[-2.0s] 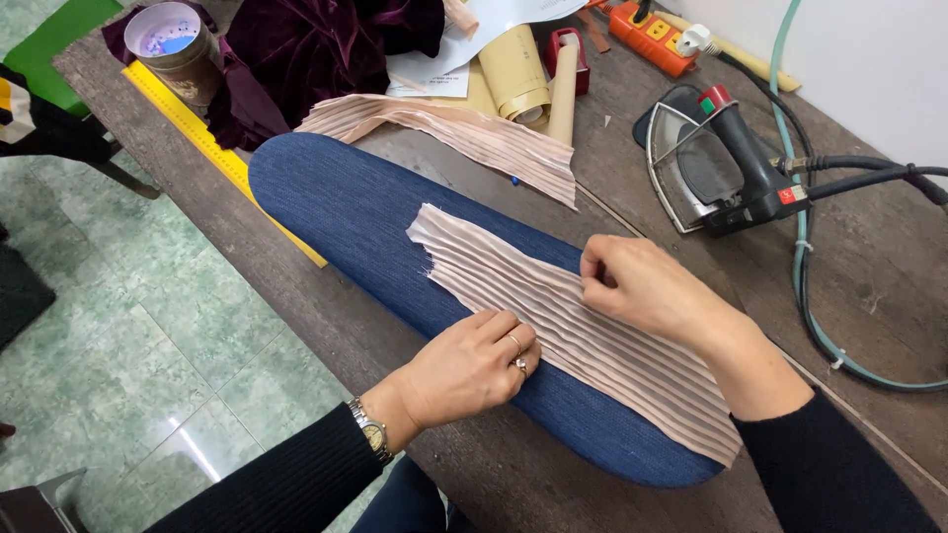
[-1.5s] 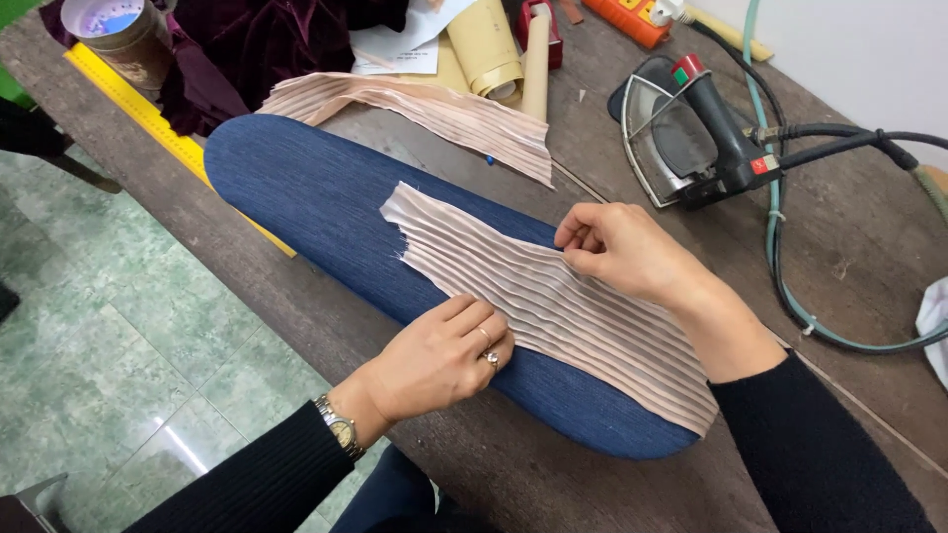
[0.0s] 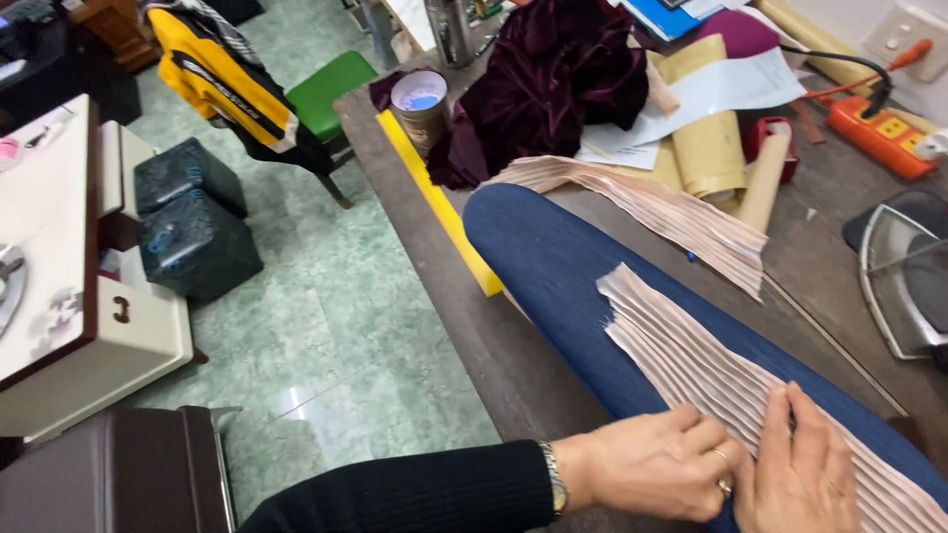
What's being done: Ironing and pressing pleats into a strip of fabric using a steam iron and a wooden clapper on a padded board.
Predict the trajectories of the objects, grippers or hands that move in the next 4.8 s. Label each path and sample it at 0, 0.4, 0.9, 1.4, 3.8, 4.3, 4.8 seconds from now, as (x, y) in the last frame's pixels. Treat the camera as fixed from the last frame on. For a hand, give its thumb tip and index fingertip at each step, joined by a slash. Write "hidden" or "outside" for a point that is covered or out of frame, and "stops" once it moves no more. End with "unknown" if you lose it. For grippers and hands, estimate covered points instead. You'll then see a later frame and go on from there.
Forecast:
pale pink pleated fabric strip: (748, 400) (736, 389) (738, 384) (720, 357) (754, 393) (786, 436) (762, 436)
left hand: (716, 471)/(691, 478) (732, 467)/(710, 468) (719, 475)/(695, 475) (815, 448)/(815, 390) (792, 449)/(808, 387) (783, 458)/(802, 394) (794, 465)/(813, 397)
right hand: (737, 436)/(780, 389) (743, 441)/(780, 387) (736, 442)/(784, 386) (762, 419)/(790, 391) unknown

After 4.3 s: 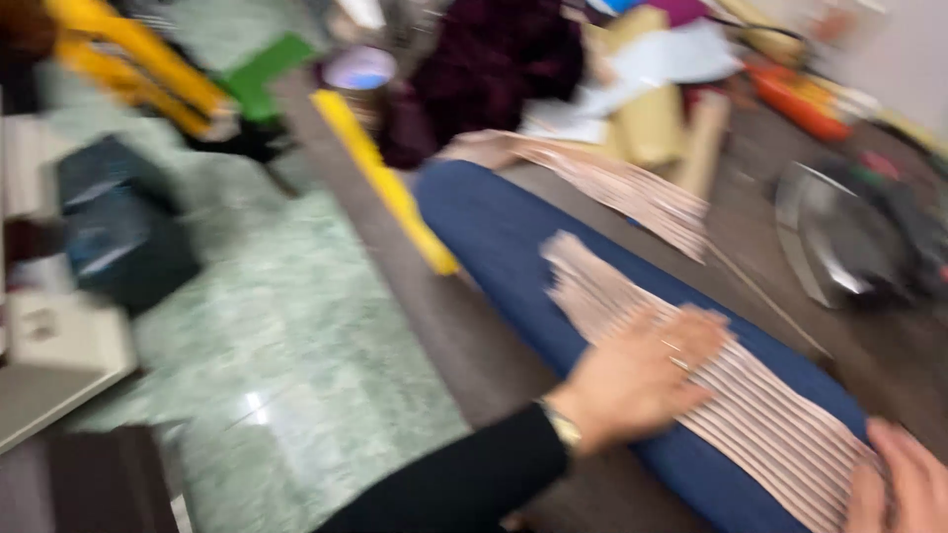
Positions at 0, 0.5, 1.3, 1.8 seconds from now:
right hand: (871, 461)/(872, 426) (928, 505)/outside outside outside/(884, 532)

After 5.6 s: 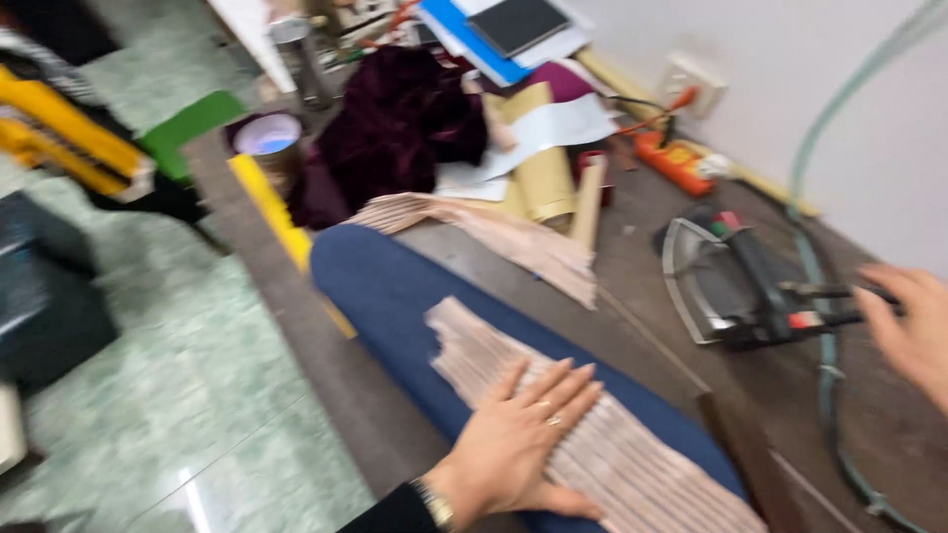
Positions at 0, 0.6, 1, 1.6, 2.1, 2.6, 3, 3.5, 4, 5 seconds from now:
pale pink pleated fabric strip: (585, 437) (516, 367) (512, 366) (593, 437) (598, 446) (608, 447) (599, 438) (589, 431) (585, 428) (554, 406)
steam iron with black handle: (733, 281) (728, 282) (725, 279) (839, 377) outside outside outside outside outside (648, 521)
left hand: (594, 520)/(599, 387) (576, 435)/(602, 380) (565, 422)/(595, 384) (592, 512)/(595, 386) (612, 517)/(610, 392) (620, 521)/(616, 392) (614, 515)/(615, 391) (579, 442)/(603, 391) (573, 442)/(594, 384) (537, 431)/(554, 369)
right hand: (856, 297)/(865, 275) (730, 245)/(722, 271) (734, 230)/(733, 265) (897, 329)/(918, 414) outside outside outside (708, 518)/outside (696, 504)/outside (642, 458)/(681, 513)

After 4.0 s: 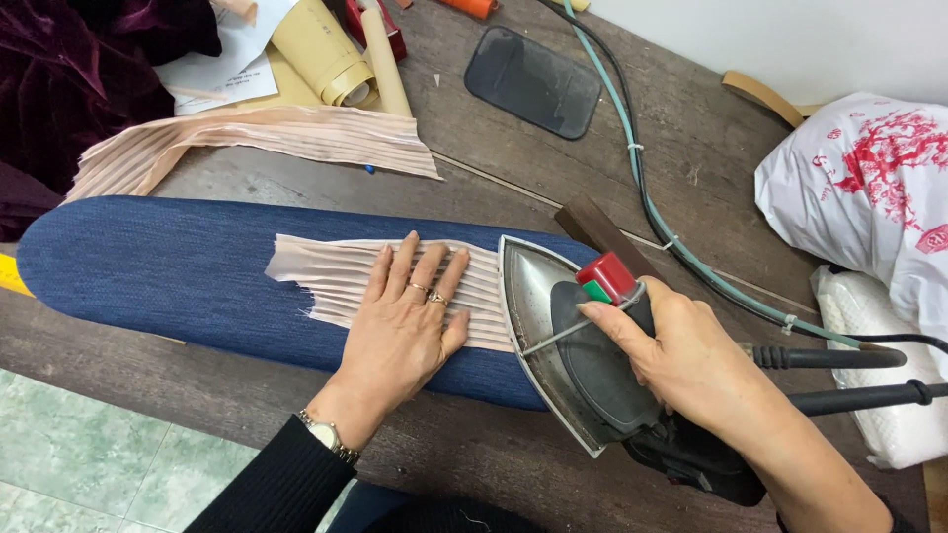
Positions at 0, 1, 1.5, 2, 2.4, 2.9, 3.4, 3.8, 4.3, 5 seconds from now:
pale pink pleated fabric strip: (474, 296) (439, 292) (437, 290) (414, 289) (396, 288) (391, 283) (375, 283) (407, 284) (392, 280) (354, 271)
steam iron with black handle: (613, 360) (566, 347) (561, 347) (526, 332) (508, 327) (507, 324) (493, 317) (529, 330) (504, 320) (465, 307)
left hand: (469, 314)/(465, 251) (433, 323)/(421, 257) (428, 325)/(416, 244) (420, 331)/(405, 237) (365, 311)/(369, 272) (357, 320)/(370, 244) (357, 322)/(356, 226) (354, 321)/(363, 218) (353, 320)/(357, 230) (323, 261)/(310, 210)
right hand: (587, 308)/(629, 336) (535, 297)/(580, 322) (529, 295)/(572, 320) (488, 279)/(538, 313) (471, 275)/(524, 310) (470, 275)/(526, 310) (454, 269)/(509, 299) (508, 275)/(554, 318) (475, 266)/(526, 309) (434, 254)/(489, 290)

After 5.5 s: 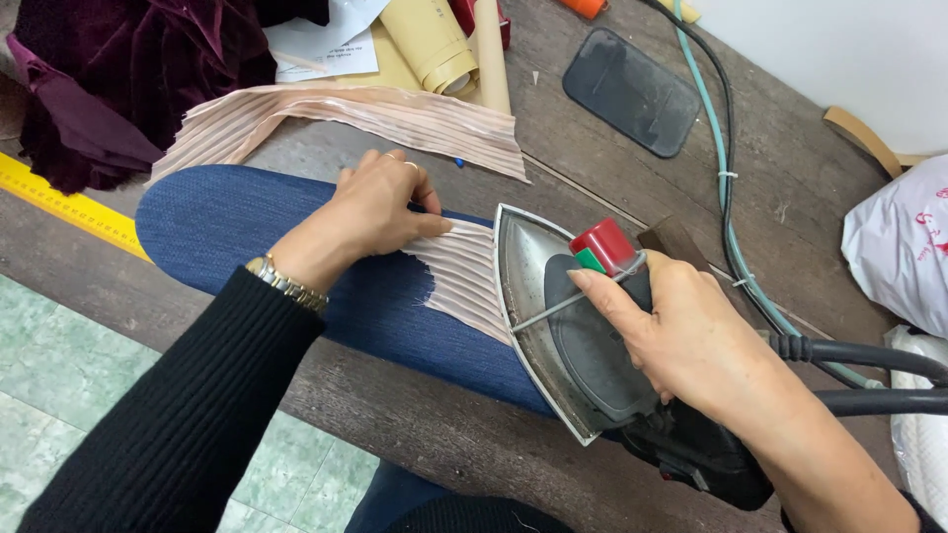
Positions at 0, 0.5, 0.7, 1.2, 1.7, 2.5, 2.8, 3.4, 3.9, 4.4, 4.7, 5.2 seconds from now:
pale pink pleated fabric strip: (465, 278) (460, 272) (455, 272) (452, 273) (442, 270) (435, 270) (436, 268) (526, 314) (709, 407) (709, 407) (709, 407) (656, 380)
steam iron with black handle: (607, 338) (597, 333) (591, 330) (590, 330) (572, 322) (562, 324) (561, 323) (486, 287) (414, 323) (647, 485) (797, 451) (759, 422)
left hand: (448, 226)/(432, 221) (438, 205)/(428, 211) (402, 222)/(383, 220) (432, 303)/(423, 308) (424, 314)/(414, 322) (421, 220)/(408, 218) (420, 201)/(409, 210) (329, 101)/(317, 111) (77, 102)/(100, 100) (249, 262)/(248, 262) (398, 311)/(380, 301) (424, 307)/(410, 309)
right hand: (577, 273)/(631, 323) (566, 271)/(625, 320) (560, 267)/(622, 315) (552, 261)/(615, 313) (534, 253)/(599, 305) (526, 261)/(595, 310) (529, 262)/(592, 310) (434, 215)/(498, 260) (315, 270)/(388, 319) (592, 489)/(646, 465) (789, 437)/(792, 422) (754, 423)/(762, 389)

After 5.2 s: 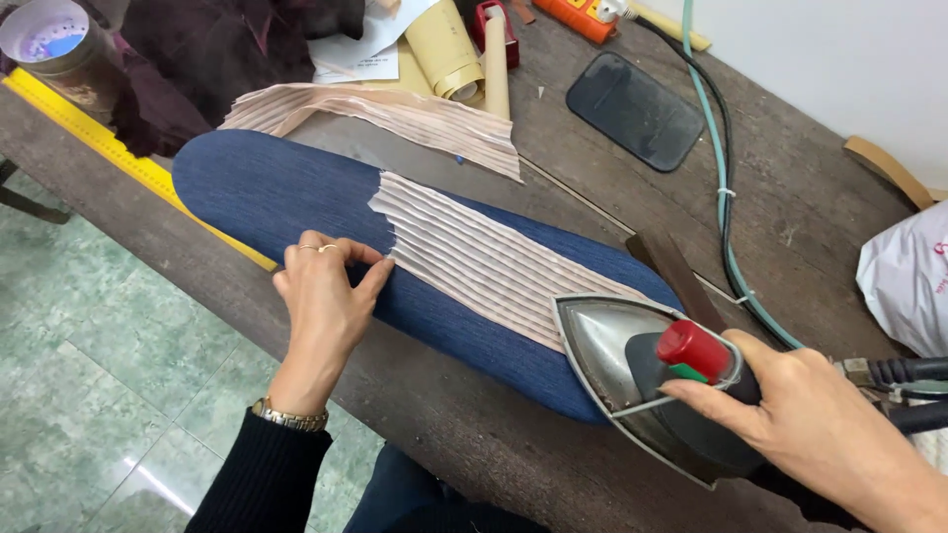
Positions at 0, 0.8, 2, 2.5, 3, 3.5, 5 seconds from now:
pale pink pleated fabric strip: (511, 274) (487, 262) (484, 260) (510, 275) (452, 254) (419, 239) (384, 206)
steam iron with black handle: (684, 392) (660, 363) (557, 355) (715, 396) (569, 320) (508, 284) hidden
left hand: (390, 259)/(380, 262) (384, 263)/(379, 279) (343, 256)/(333, 259) (401, 194)/(381, 189) (390, 190)/(384, 185) (399, 194)/(391, 188) (312, 186)/(299, 180)
right hand: (675, 389)/(694, 364) (658, 380)/(695, 353) (517, 401)/(573, 351) (709, 317)/(771, 416) (556, 237)/(599, 308) (489, 208)/(523, 266) unknown

